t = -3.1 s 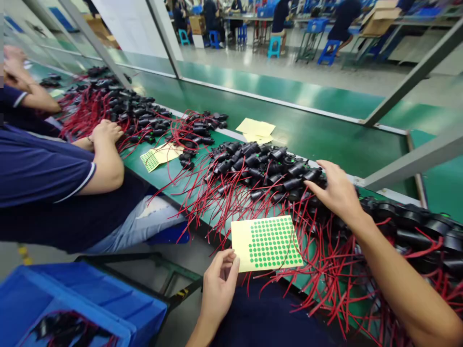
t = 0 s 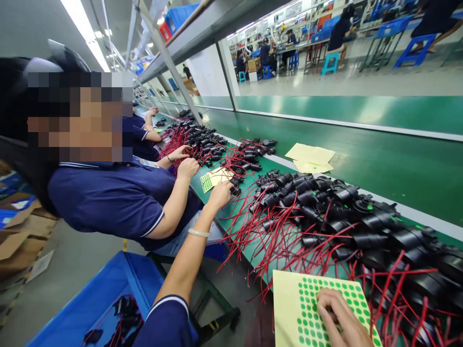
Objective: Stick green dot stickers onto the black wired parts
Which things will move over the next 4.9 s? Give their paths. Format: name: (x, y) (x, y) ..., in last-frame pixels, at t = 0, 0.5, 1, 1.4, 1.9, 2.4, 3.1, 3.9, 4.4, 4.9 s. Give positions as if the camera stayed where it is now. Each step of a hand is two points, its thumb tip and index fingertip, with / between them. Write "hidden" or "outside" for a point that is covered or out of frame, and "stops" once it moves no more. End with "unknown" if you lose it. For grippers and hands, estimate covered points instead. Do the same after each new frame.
yellow sheet of green dot stickers: (320, 313) (320, 317) (320, 322) (321, 341) (321, 341) (321, 341) (321, 341) (321, 341) (324, 337) (322, 322)
black part with red wires: hidden hidden (230, 201) (279, 317) (286, 330) (280, 337) (277, 330) (280, 327) (258, 255) (289, 183)
green dot sticker: hidden hidden hidden hidden outside outside (284, 336) (266, 272) (259, 248) hidden
left hand: (228, 193)/(234, 188) (241, 181)/(234, 180) (228, 202)/(236, 194) (290, 319)/(287, 298) (288, 330)/(294, 311) (276, 330)/(285, 320) (277, 330)/(283, 315) (279, 321)/(289, 302) (266, 259)/(262, 238) (294, 183)/(291, 173)

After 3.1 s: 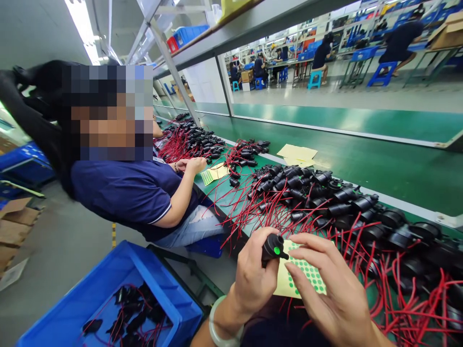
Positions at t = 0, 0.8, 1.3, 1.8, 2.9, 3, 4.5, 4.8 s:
black part with red wires: (273, 249) (275, 246) (258, 217) (280, 171) hidden hidden hidden hidden
green dot sticker: (277, 251) (264, 224) (258, 213) hidden hidden hidden hidden hidden
left hand: (272, 254)/(277, 234) (274, 251)/(280, 230) (263, 220)/(260, 206) (283, 172)/(281, 163) (293, 285)/(293, 281) (293, 285)/(295, 284) (229, 220)/(230, 221) (230, 181)/(232, 178)
right hand: (293, 264)/(287, 253) (290, 260)/(277, 246) (318, 257)/(311, 243) (327, 259)/(320, 250) (298, 276)/(293, 274) (298, 275)/(293, 275) (308, 264)/(307, 267) unknown

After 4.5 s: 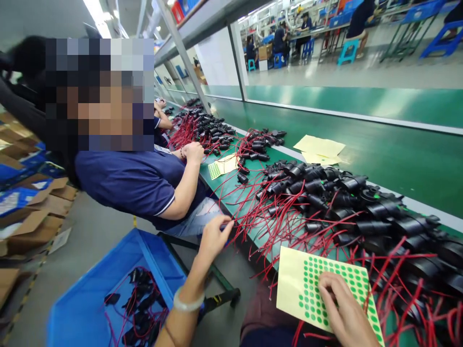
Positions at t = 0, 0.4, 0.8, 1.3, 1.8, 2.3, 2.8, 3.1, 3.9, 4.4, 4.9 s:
yellow sheet of green dot stickers: (324, 292) (324, 297) (324, 306) (323, 322) stops
black part with red wires: (242, 178) (242, 178) (243, 177) (253, 239) (266, 275) (265, 272) (263, 274) (261, 268) (260, 273) (253, 262) (269, 273)
green dot sticker: hidden hidden hidden hidden hidden (274, 288) (272, 278) (268, 268) (269, 273) (256, 260) (277, 273)
left hand: (234, 222)/(235, 223) (238, 176)/(241, 173) (246, 180)/(243, 182) (267, 254)/(270, 229) (277, 302)/(280, 281) (274, 296)/(279, 279) (275, 296)/(281, 273) (276, 292)/(276, 271) (265, 289)/(274, 273) (264, 289)/(267, 268) (278, 292)/(277, 278)

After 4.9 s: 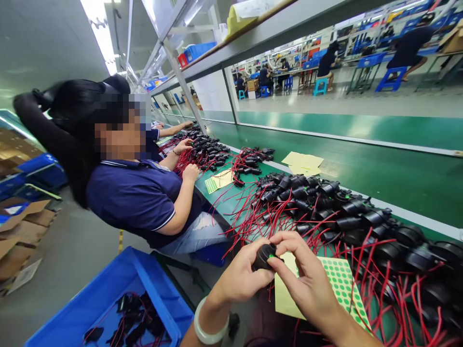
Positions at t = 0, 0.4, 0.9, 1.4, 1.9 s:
yellow sheet of green dot stickers: (322, 290) (322, 290) (319, 283) (317, 280) (317, 285)
black part with red wires: (264, 256) (272, 238) (317, 178) hidden hidden
green dot sticker: (271, 256) (279, 237) hidden hidden hidden
left hand: (273, 274)/(271, 263) (283, 249)/(283, 236) (319, 181)/(312, 177) (272, 278)/(267, 285) (300, 304)/(298, 299)
right hand: (273, 257)/(276, 259) (309, 254)/(307, 248) (336, 272)/(332, 272) (321, 284)/(315, 281) (303, 300)/(300, 298)

